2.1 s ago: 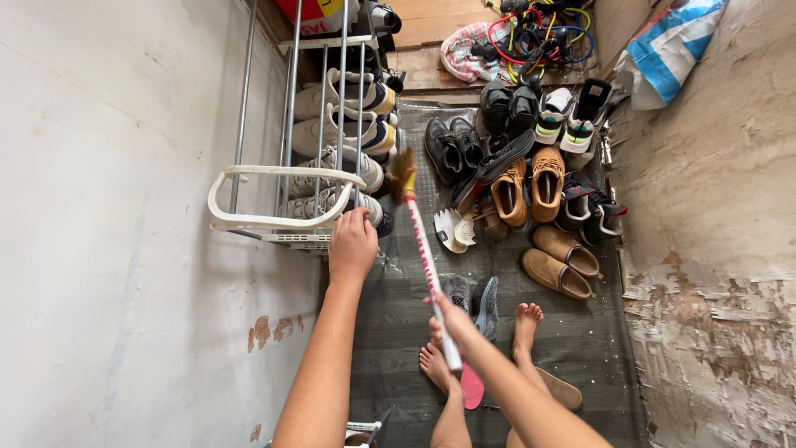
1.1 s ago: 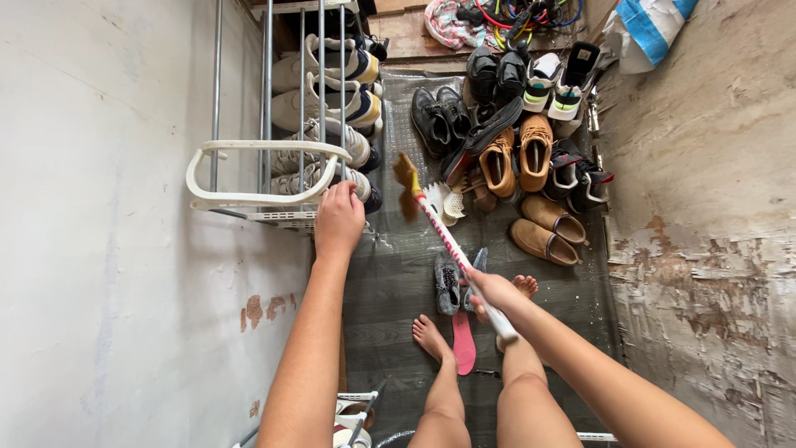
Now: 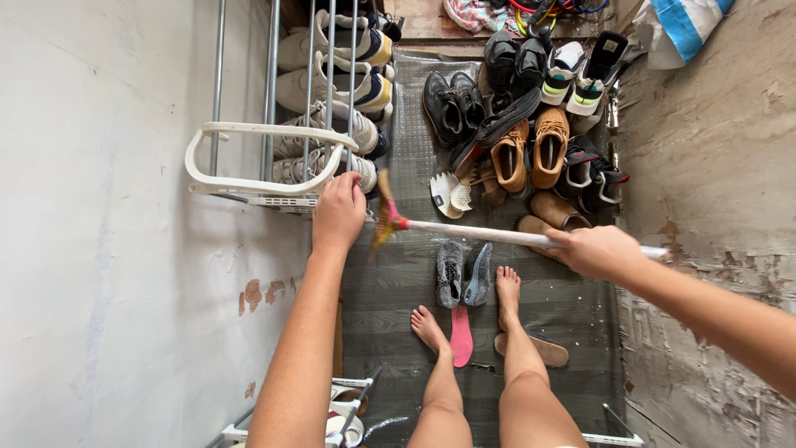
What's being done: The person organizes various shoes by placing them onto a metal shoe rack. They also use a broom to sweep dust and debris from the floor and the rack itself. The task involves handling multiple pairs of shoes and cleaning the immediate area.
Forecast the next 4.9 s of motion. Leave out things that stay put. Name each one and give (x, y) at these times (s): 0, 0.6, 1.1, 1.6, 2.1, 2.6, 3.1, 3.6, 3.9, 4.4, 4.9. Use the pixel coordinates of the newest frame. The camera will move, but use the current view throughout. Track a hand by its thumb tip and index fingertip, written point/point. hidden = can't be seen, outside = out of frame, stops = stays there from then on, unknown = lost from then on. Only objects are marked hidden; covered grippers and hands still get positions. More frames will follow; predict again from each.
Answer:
small broom with white handle: (454, 230) (448, 224) (450, 204) (444, 192) (418, 257) (290, 287) (256, 296) (239, 300) stops
white sneaker with green and teal heel: (562, 72) (562, 72) (562, 72) (562, 72) (562, 72) (562, 72) (562, 72) (562, 72) (562, 72) (562, 72) (547, 47)
white sneaker with green heel and black tongue: (595, 77) (595, 77) (595, 77) (595, 77) (595, 77) (595, 77) (595, 77) (595, 77) (595, 77) (595, 77) (580, 50)
left hand: (356, 186)/(356, 178) (352, 187)/(352, 176) (352, 188)/(352, 178) (352, 188)/(350, 178) (358, 261)/(349, 244) (296, 280)/(296, 274) (212, 284)/(215, 290) (309, 243)/(323, 244) (413, 145)/(421, 148) (523, 80)/(516, 81) (539, 74)/(542, 54)
right hand: (554, 252)/(550, 236) (517, 240)/(523, 230) (514, 207)/(515, 202) (502, 199)/(510, 196) (464, 256)/(468, 253) (267, 278)/(281, 282) (264, 260)/(264, 264) (341, 183)/(333, 195) (489, 117)/(471, 111) (585, 100)/(587, 97) (564, 82)/(575, 61)

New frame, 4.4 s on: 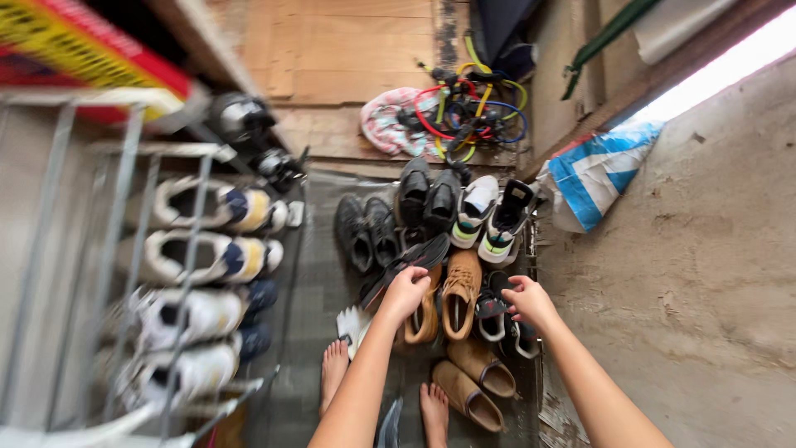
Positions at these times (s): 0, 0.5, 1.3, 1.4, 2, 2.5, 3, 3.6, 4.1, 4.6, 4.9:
white sneaker with green and teal heel: (474, 210) (477, 188) (380, 202) (320, 213) (205, 289) (204, 275) (142, 250) (134, 247) (143, 250) stops
white sneaker with green heel and black tongue: (506, 223) (511, 195) (447, 193) (396, 187) (281, 208) (229, 209) (159, 180) (152, 178) (156, 182) (151, 187) (151, 187)
left hand: (429, 276)/(425, 269) (469, 218)/(472, 197) (423, 274)/(412, 244) (378, 280)/(357, 248) (247, 358)/(227, 337) (239, 305)/(217, 287) (158, 255)/(128, 236) (142, 253)/(106, 235) (137, 256)/(97, 240) (171, 273)/(189, 261) (221, 344)/(237, 327)
right hand: (502, 291)/(508, 281) (494, 230)/(505, 207) (464, 277)/(460, 255) (438, 277)/(426, 254) (324, 298)/(308, 257) (258, 246)/(240, 234) (172, 198)/(154, 193) (154, 186)/(130, 185) (135, 195)/(91, 171) (217, 219)/(202, 210) (379, 243)/(367, 229)

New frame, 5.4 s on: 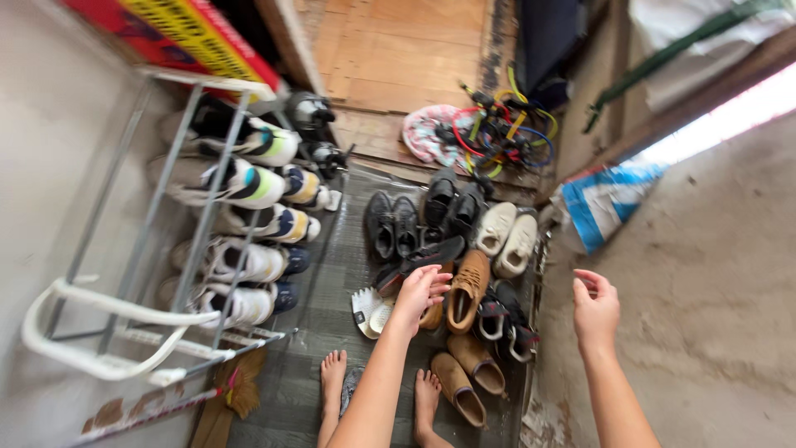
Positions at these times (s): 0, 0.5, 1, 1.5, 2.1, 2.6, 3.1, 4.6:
tan lace-up sneaker: (434, 311) (434, 311) (434, 311) (445, 272) (445, 326) (324, 299) (259, 316) (152, 290)
tan lace-up sneaker: (466, 291) (466, 291) (466, 291) (486, 262) (483, 328) (365, 273) (284, 266) (159, 241)
left hand: (434, 269)/(439, 267) (489, 253)/(492, 258) (448, 281)/(443, 276) (441, 308)/(440, 303) (456, 363)/(449, 342) (362, 342)/(349, 332) (315, 350)/(301, 344) (229, 304)/(211, 294)
right hand: (577, 282)/(573, 274) (582, 281)/(576, 273) (495, 307)/(499, 300) (475, 308)/(476, 303) (485, 363)/(492, 343) (403, 326)/(392, 310) (340, 307)/(328, 295) (224, 258)/(206, 250)

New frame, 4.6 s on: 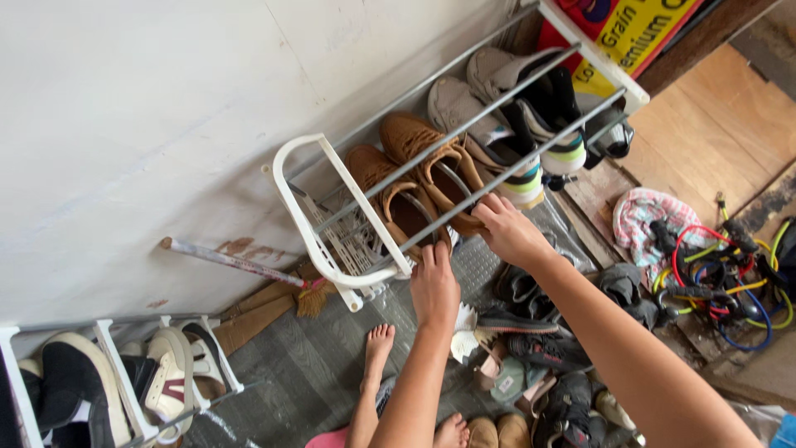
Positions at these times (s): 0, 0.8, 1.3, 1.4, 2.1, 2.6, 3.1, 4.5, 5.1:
tan lace-up sneaker: (435, 168) (432, 170) (431, 172) (432, 171) (432, 184) stops
left hand: (443, 271)/(441, 251) (440, 273)/(431, 247) (440, 262)/(435, 232) (448, 267)/(438, 236) (450, 268)/(439, 242) (353, 264)/(328, 253) (498, 342)/(499, 317) (574, 374)/(566, 368) (566, 376)/(564, 367)
right hand: (479, 234)/(475, 216) (476, 233)/(460, 214) (481, 227)/(468, 204) (481, 227)/(470, 206) (486, 246)/(487, 211) (476, 303)/(473, 274) (592, 384)/(588, 365) outside (587, 440)/(581, 433)

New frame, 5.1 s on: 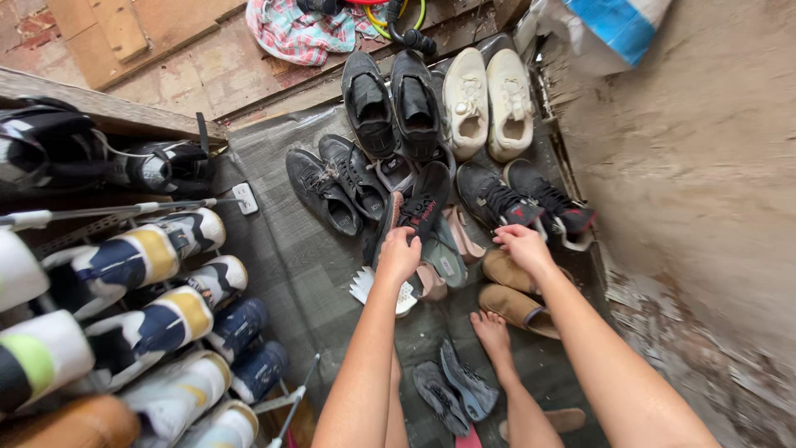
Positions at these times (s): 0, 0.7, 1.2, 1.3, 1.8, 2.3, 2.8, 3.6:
black knit sneaker with red marks: (424, 202) (424, 224) (428, 250) stops
black knit sneaker with reddish sole: (384, 224) (388, 260) (370, 299) stops
grey New Balance sneaker: (396, 171) (396, 171) (396, 171) (379, 167) (403, 240) (317, 421) hidden outside
grey New Balance sneaker: (438, 159) (438, 159) (438, 159) (425, 157) (451, 223) (427, 279) outside outside
left hand: (416, 239)/(410, 230) (406, 259)/(410, 257) (396, 196)/(386, 176) (405, 194)/(388, 170) (423, 274)/(422, 261) (418, 428)/(398, 422) outside outside
right hand: (502, 232)/(496, 230) (428, 240)/(436, 240) (427, 188)/(427, 169) (429, 196)/(425, 173) (464, 266)/(464, 257) (465, 419)/(457, 398) outside outside

